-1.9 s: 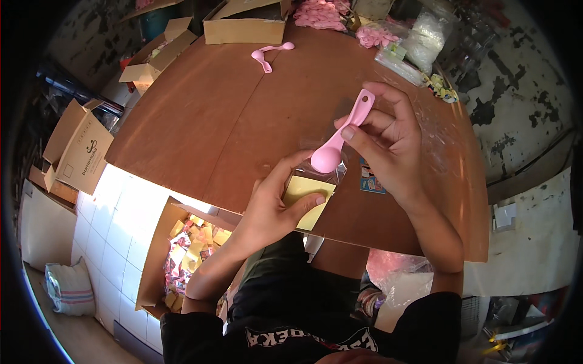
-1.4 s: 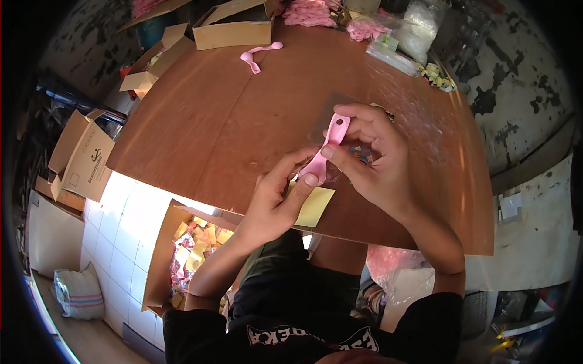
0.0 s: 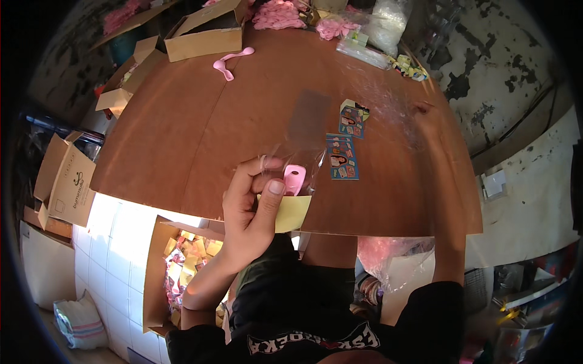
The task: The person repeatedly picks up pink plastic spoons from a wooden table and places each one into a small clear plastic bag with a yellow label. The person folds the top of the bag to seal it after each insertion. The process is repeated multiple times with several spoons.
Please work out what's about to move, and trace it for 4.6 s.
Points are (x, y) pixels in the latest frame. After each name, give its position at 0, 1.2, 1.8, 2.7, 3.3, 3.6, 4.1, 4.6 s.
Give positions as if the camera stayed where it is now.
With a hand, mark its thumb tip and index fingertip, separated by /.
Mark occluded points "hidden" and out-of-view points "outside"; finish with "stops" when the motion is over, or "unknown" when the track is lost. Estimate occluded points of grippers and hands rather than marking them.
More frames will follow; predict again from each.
pink plastic spoon: (293, 182) (298, 168) (307, 164) (336, 154) (299, 162) (299, 208) (299, 213) hidden
clear plastic bag: (294, 187) (295, 168) (305, 163) (332, 151) (307, 170) (310, 179) (311, 187) hidden
yellow-backed printed card: (291, 213) (302, 183) (310, 183) (332, 173) (309, 184) (309, 183) (309, 188) hidden
thin clear peel-off strip: hidden (416, 72) (400, 99) hidden hidden hidden hidden hidden
left hand: (277, 181)/(278, 160) (314, 175)/(309, 155) (320, 172)/(317, 157) (331, 183)/(309, 128) (311, 178)/(304, 145) (295, 163)/(302, 155) (285, 171)/(298, 163) (292, 205)/(290, 179)
right hand: (410, 110)/(410, 104) (422, 78)/(410, 62) (413, 95)/(403, 89) (342, 154)/(338, 140) (330, 162)/(323, 153) (330, 162)/(325, 152) (336, 172)/(327, 169) (329, 186)/(328, 171)

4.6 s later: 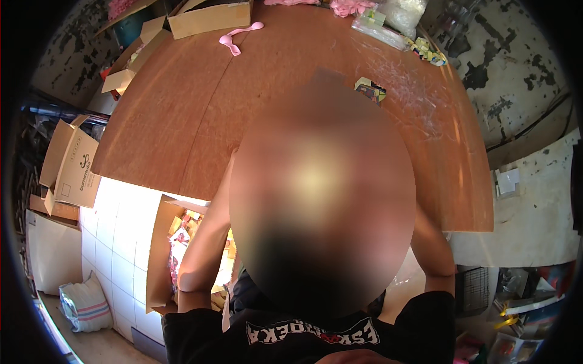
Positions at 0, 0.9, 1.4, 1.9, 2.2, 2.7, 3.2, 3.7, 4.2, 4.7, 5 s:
pink plastic spoon: (230, 45) (230, 45) (230, 45) (230, 45) (230, 45) (230, 45) (230, 45) (230, 45) (230, 45) (224, 46) (246, 65)
clear plastic bag: (323, 92) (320, 95) (328, 93) (272, 129) (259, 101) (290, 142) (317, 177) (323, 234) (239, 230) (209, 220) (230, 167)
yellow-backed printed card: (353, 123) (353, 123) (353, 123) (360, 150) (348, 211) (343, 133) (334, 175) (329, 229) (244, 240) (216, 237) (230, 190)
left hand: (301, 188)/(301, 160) (291, 224)/(302, 200) (297, 137)/(298, 114) (250, 130)/(245, 125) (255, 113)/(249, 97) (308, 159)/(304, 127) (330, 174)/(331, 147) (332, 209)/(334, 195) (264, 225)/(255, 197) (232, 220)/(220, 198) (243, 176)/(232, 148)
right hand: (343, 169)/(342, 153) (321, 110)/(323, 112) (328, 108)/(333, 109) (346, 207)/(361, 166) (368, 236)/(369, 223) (387, 133)/(390, 118) (361, 171)/(361, 159) (339, 217)/(333, 205) (276, 142)/(263, 117) (233, 60)/(230, 56) (270, 67)/(261, 60)

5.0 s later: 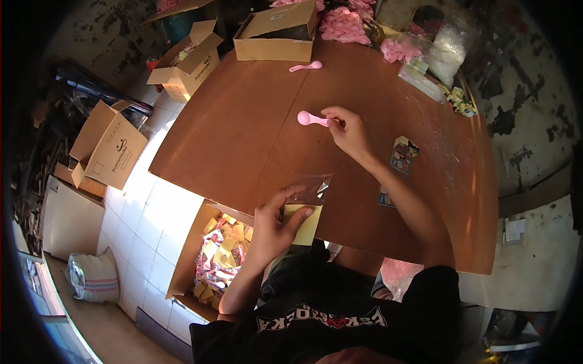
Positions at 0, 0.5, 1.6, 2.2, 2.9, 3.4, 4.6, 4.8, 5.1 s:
pink plastic spoon: (314, 119) (407, 211) (403, 180) (388, 187) (374, 199) (390, 218) (396, 236) (390, 240) (386, 247)
clear plastic bag: (305, 209) (354, 202) (361, 210) (350, 212) (356, 207) (376, 210) (387, 226) (384, 231) (380, 241)
yellow-backed printed card: (302, 224) (346, 216) (355, 222) (346, 222) (351, 224) (369, 221) hidden hidden hidden
left hand: (306, 211)/(300, 189) (354, 205)/(352, 181) (364, 222)/(365, 180) (356, 219)/(354, 175) (363, 219)/(357, 174) (367, 201)/(373, 185) (372, 220)/(382, 204) (372, 224)/(381, 206) (368, 237)/(383, 223)
right hand: (331, 120)/(325, 112) (413, 191)/(410, 178) (421, 163)/(421, 152) (400, 174)/(399, 159) (381, 193)/(382, 186) (389, 201)/(391, 191) (398, 214)/(404, 207) (395, 216)/(399, 210) (401, 224)/(402, 222)

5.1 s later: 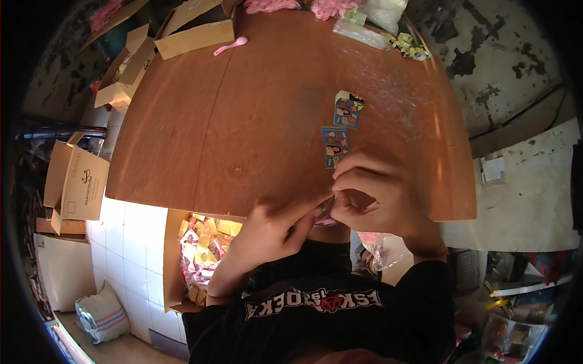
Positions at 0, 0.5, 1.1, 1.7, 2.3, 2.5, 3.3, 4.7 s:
pink plastic spoon: (325, 221) (305, 185) (304, 176) (304, 170) (302, 172) (303, 172) (297, 173) hidden
clear plastic bag: (324, 212) (312, 183) (324, 173) (294, 173) (295, 189) (296, 189) (287, 192) hidden
clear plastic bag: (306, 107) (306, 107) (306, 107) (306, 107) (306, 107) (306, 107) (306, 107) (300, 176)
left hand: (312, 210)/(323, 191) (286, 194)/(282, 174) (314, 198)/(298, 151) (299, 182)/(288, 152) (274, 170)/(281, 165) (272, 173)/(281, 169) (279, 187)/(276, 164) (292, 194)/(291, 184)
right hand: (345, 188)/(343, 187) (411, 105)/(413, 95) (332, 172)/(330, 159) (312, 167)/(307, 156) (313, 168)/(307, 165) (315, 170)/(308, 169) (301, 191)/(300, 170) (315, 208)/(312, 193)

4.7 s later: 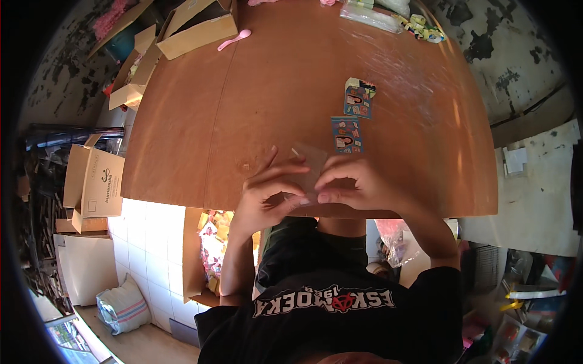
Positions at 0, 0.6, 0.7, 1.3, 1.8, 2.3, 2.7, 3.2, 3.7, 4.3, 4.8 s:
pink plastic spoon: (235, 39) (235, 39) (235, 39) (235, 39) (235, 39) (235, 39) (235, 39) (235, 39) (231, 42) (297, 81) (318, 138)
clear plastic bag: (305, 173) (287, 156) (292, 157) (292, 180) (291, 182) (294, 214) (274, 201) (251, 185) (223, 188) (259, 169) (304, 186)
yellow-backed printed card: (347, 136) (353, 206) (358, 210) (333, 172) (333, 170) (314, 205) (292, 203) (267, 201) (242, 211) (273, 183) (306, 194)
left hand: (300, 189)/(298, 180) (284, 155)/(277, 139) (292, 157)/(285, 139) (311, 186)/(310, 160) (310, 188)/(309, 159) (320, 192)/(318, 171) (323, 195)/(324, 178) (277, 191)/(270, 173) (251, 200)/(240, 185) (279, 172)/(269, 148) (316, 186)/(307, 155)
right hand: (324, 204)/(322, 188) (372, 224)/(374, 217) (380, 217)/(384, 211) (363, 161)/(365, 149) (370, 162)/(374, 155) (331, 197)/(326, 184) (328, 196)/(323, 187) (290, 104)/(282, 91) (234, 49)/(225, 44) (321, 66)/(320, 55) (333, 126)/(337, 95)

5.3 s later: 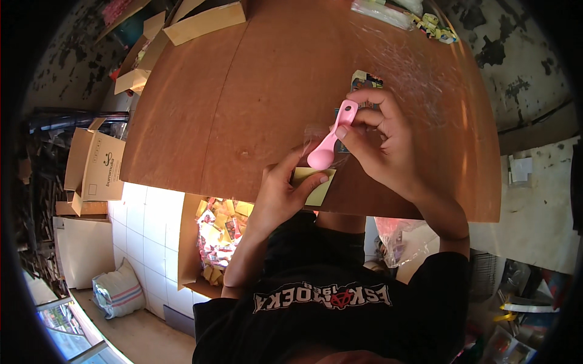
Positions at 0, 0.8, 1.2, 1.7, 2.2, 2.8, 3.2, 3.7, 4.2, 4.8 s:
pink plastic spoon: (332, 137) (328, 174) (337, 189) (337, 194) (319, 164) (286, 147) (279, 156) (295, 149) (302, 147) (303, 150)
clear plastic bag: (316, 170) (323, 178) (333, 180) (327, 194) (323, 169) (307, 145) (309, 148) (318, 145) (320, 146) (320, 165)
yellow-backed printed card: (313, 186) (323, 198) (324, 207) (326, 219) (324, 191) (307, 155) (300, 163) (320, 156) (318, 159) (317, 174)
left hand: (323, 178)/(314, 144) (331, 187)/(322, 147) (329, 192)/(329, 158) (334, 207)/(330, 162) (330, 178)/(310, 124) (302, 139)/(301, 119) (289, 133)/(294, 129) (304, 145)/(306, 127) (304, 136)/(309, 126) (300, 143)/(308, 133)
right hand: (342, 128)/(348, 103) (340, 160)/(340, 151) (350, 166)/(351, 159) (476, 125)/(475, 125) (382, 127)/(377, 101) (321, 127)/(319, 118) (330, 138)/(324, 130) (331, 139)/(328, 130) (340, 141)/(336, 130) (348, 139)/(339, 132)

